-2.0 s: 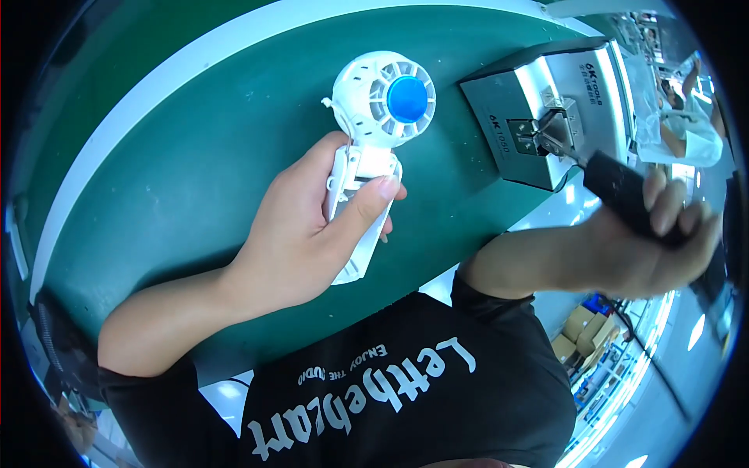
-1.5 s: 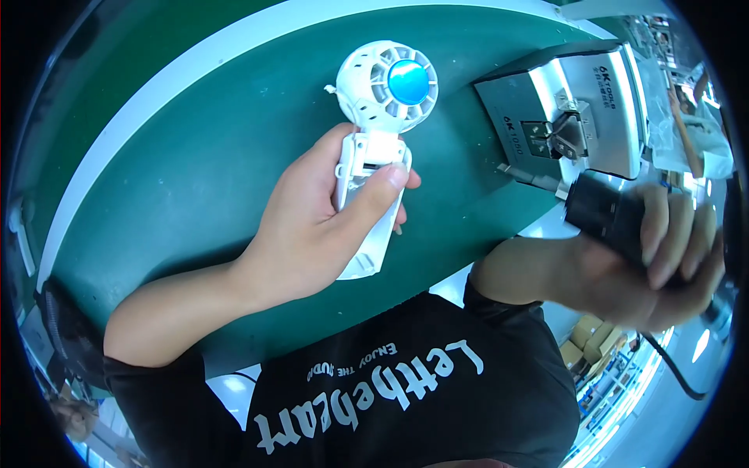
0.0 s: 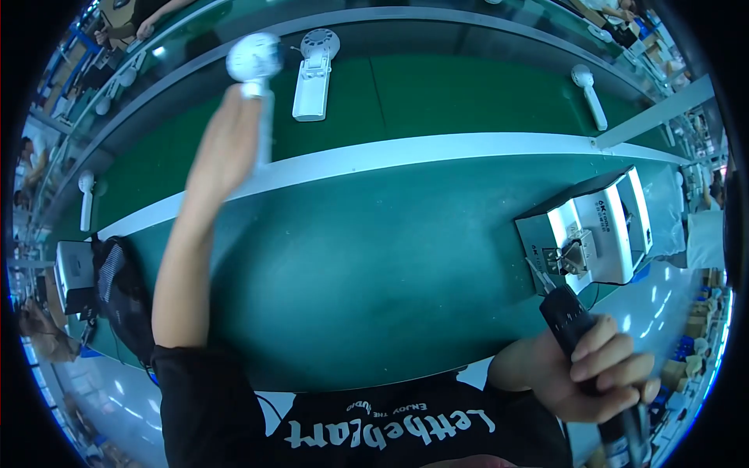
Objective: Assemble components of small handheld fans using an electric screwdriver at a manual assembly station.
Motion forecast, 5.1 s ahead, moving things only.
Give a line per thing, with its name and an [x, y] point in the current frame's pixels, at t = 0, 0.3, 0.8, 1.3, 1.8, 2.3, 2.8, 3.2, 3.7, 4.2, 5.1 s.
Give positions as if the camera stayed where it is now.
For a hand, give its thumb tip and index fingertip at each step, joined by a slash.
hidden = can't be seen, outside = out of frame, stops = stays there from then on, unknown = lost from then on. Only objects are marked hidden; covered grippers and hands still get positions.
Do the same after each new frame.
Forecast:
black electric screwdriver: [588, 351] [613, 350] [649, 298] [627, 270] [577, 320] [562, 310] [554, 301] [565, 314] [525, 304] [619, 286] [615, 272]
white handheld fan with blue hub: [254, 99] [214, 92] [100, 187] stops
all-white handheld fan: [314, 73] [314, 73] [379, 115] [470, 240] [474, 250] [479, 253] [486, 257] [485, 260] [480, 258] [469, 246] [467, 251]
left hand: [256, 97]/[257, 104] [232, 77]/[207, 77] [376, 90]/[379, 109] [462, 248]/[460, 246] [474, 272]/[470, 262] [478, 279]/[473, 266] [482, 275]/[477, 268] [488, 284]/[481, 273] [480, 280]/[470, 264] [477, 259]/[471, 255] [475, 263]/[471, 256]
right hand: [625, 416]/[640, 398] [659, 385]/[673, 361] [706, 308]/[701, 298] [671, 243]/[656, 271] [651, 332]/[638, 339] [623, 334]/[615, 340] [613, 316]/[607, 334] [621, 350]/[607, 354] [565, 346]/[548, 339] [663, 279]/[657, 278] [658, 244]/[650, 268]

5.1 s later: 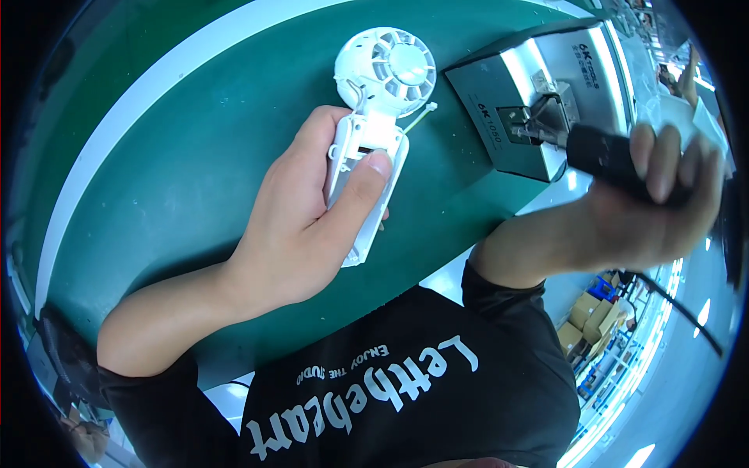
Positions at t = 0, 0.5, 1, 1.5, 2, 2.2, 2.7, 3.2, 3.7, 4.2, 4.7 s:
black electric screwdriver: [638, 166] [564, 234] [560, 271] [610, 257] [642, 212] [648, 193] [631, 158] [574, 196] [558, 226] [657, 173] [623, 209]
all-white handheld fan: [372, 138] [390, 126] [411, 137] hidden hidden hidden hidden hidden hidden hidden hidden
white handheld fan with blue hub: hidden hidden [131, 2] [131, 2] [84, 43] outside [385, 116] [420, 121] [424, 129] [399, 117] [406, 110]
right hand: [708, 148]/[693, 179] [676, 342]/[630, 337] [629, 318]/[614, 297] [667, 320]/[670, 312] [703, 264]/[691, 256] [708, 209]/[698, 210] [704, 173]/[692, 187] [711, 273]/[671, 278] [666, 328]/[628, 293] [717, 184]/[696, 179] [714, 261]/[692, 258]

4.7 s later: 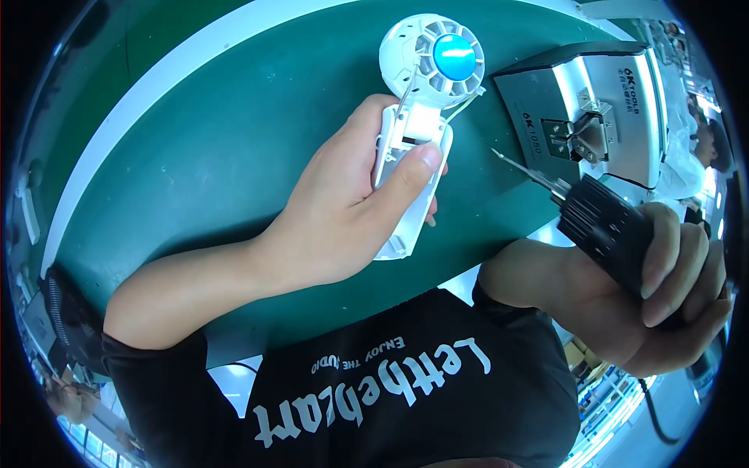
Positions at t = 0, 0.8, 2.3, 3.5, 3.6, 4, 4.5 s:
black electric screwdriver: [632, 257] [596, 254] [609, 241] [634, 180] [641, 192] [625, 165] [577, 192]
white handheld fan with blue hub: [418, 129] [438, 138] [94, 66] stops
white handheld fan with blue hub: hidden hidden outside [459, 80] [459, 83] [442, 85] [448, 82]
left hand: [438, 157]/[433, 135] [446, 180]/[438, 157] outside [442, 99]/[438, 94] [443, 103]/[438, 98] [441, 104]/[435, 93] [455, 110]/[446, 95]
right hand: [712, 332]/[692, 321] [685, 303]/[655, 291] [662, 260]/[657, 251] [706, 204]/[676, 206] [710, 222]/[683, 219] [703, 191]/[675, 197] [671, 292]/[640, 276]

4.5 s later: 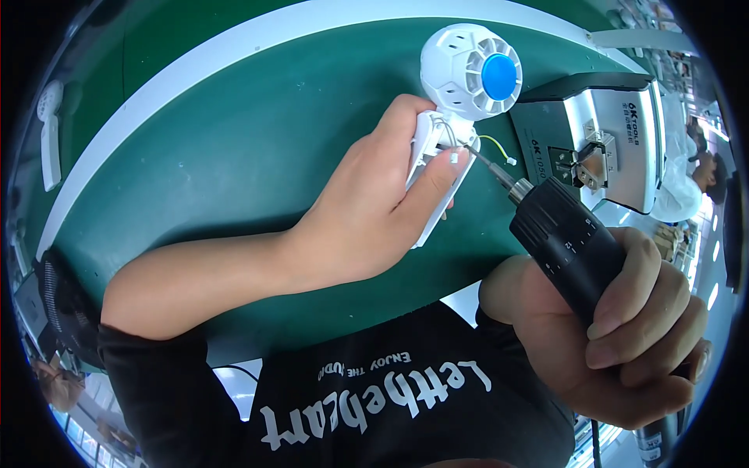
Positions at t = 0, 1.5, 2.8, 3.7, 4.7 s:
black electric screwdriver: [594, 281] [656, 263] [635, 330] [692, 218] [655, 216]
white handheld fan with blue hub: [452, 129] [458, 115] [473, 118] outside outside
left hand: [460, 161]/[450, 137] [474, 140]/[456, 119] [465, 151]/[452, 121] outside [589, 3]/outside

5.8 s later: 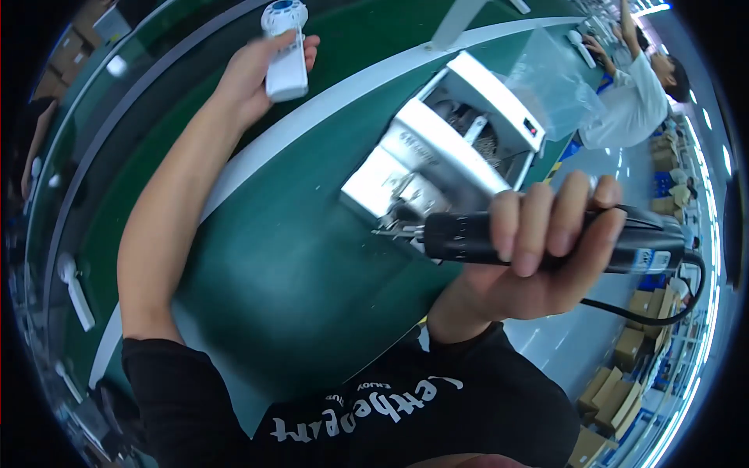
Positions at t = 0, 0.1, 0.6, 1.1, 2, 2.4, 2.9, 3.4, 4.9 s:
black electric screwdriver: [544, 240] [538, 248] [412, 340] [390, 307] [498, 323] [465, 221] [442, 289] [386, 291] [447, 249]
white handheld fan with blue hub: [286, 47] [256, 104] [337, 243] [363, 224] [323, 232] [320, 249] [316, 241] [322, 234] [90, 247]
left hand: [293, 34]/[304, 36] [266, 87]/[280, 86] [316, 265]/[324, 252] [332, 263]/[328, 249] [330, 260]/[329, 246] [313, 267]/[321, 255] [325, 258]/[330, 240] [340, 254]/[339, 239] [256, 197]/[244, 179]
right hand: [622, 223]/[608, 201] [630, 232]/[616, 210] [487, 465]/[477, 430] [434, 413]/[430, 383] [574, 446]/[537, 418] [515, 167]/[510, 207] [529, 429]/[513, 355] [457, 434]/[433, 327] [508, 268]/[490, 181]

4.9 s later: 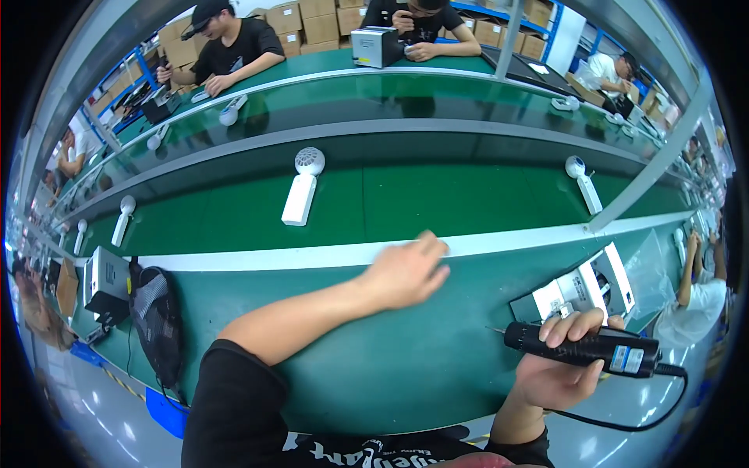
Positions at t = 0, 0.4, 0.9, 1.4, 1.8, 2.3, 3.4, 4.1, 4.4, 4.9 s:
black electric screwdriver: [582, 347] [587, 343] [604, 366] [621, 340] [612, 315] [611, 335] [596, 360] [546, 345] [531, 339] [560, 388]
white handheld fan with blue hub: [583, 184] [583, 184] [583, 184] [583, 184] [583, 184] [583, 184] [498, 282] [497, 307] [494, 308] [489, 302]
left hand: [442, 271]/[441, 253] [449, 283]/[451, 269] [450, 287]/[454, 275] [451, 279]/[453, 269] [454, 279]/[456, 269] [522, 216]/[496, 205] [491, 302]/[490, 294] [503, 327]/[497, 318] [500, 332]/[495, 321] [495, 324]/[490, 317]
right hand: [608, 363]/[614, 317] [612, 356]/[628, 308] [622, 380]/[646, 334] [643, 315]/[665, 299] [623, 284]/[633, 279] [635, 324]/[640, 302] [638, 365]/[633, 348] [585, 342]/[570, 351] [564, 336]/[559, 334] [587, 418]/[585, 402]

